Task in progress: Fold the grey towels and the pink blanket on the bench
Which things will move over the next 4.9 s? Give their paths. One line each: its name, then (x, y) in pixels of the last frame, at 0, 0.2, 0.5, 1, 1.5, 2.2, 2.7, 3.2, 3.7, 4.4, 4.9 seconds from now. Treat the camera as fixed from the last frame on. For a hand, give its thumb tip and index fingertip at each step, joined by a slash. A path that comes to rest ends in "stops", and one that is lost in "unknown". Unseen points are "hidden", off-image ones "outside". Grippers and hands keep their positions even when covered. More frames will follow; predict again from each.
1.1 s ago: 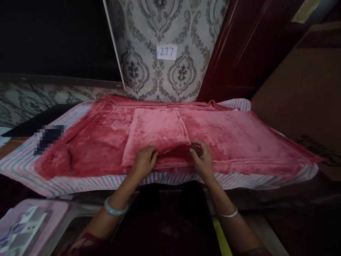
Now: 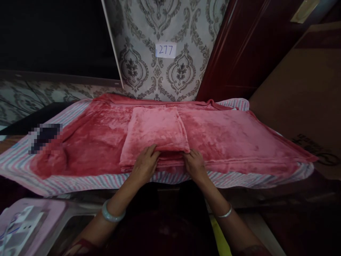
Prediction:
left hand: (156, 158)/(160, 154) (155, 159)/(158, 161) (155, 164)/(159, 164) (156, 164)/(158, 164) (154, 166)/(157, 165) (124, 168)/(129, 158) (126, 167)/(131, 159) (125, 167)/(130, 158) (122, 162)/(126, 158) (124, 161)/(128, 156) (122, 165)/(127, 160)
right hand: (185, 156)/(178, 154) (187, 156)/(180, 157) (187, 162)/(182, 161) (186, 149)/(193, 157) (189, 150)/(190, 152) (186, 163)/(188, 150) (189, 161)/(185, 153) (188, 161)/(184, 153) (186, 161)/(184, 154) (189, 159)/(178, 152) (192, 158)/(185, 152)

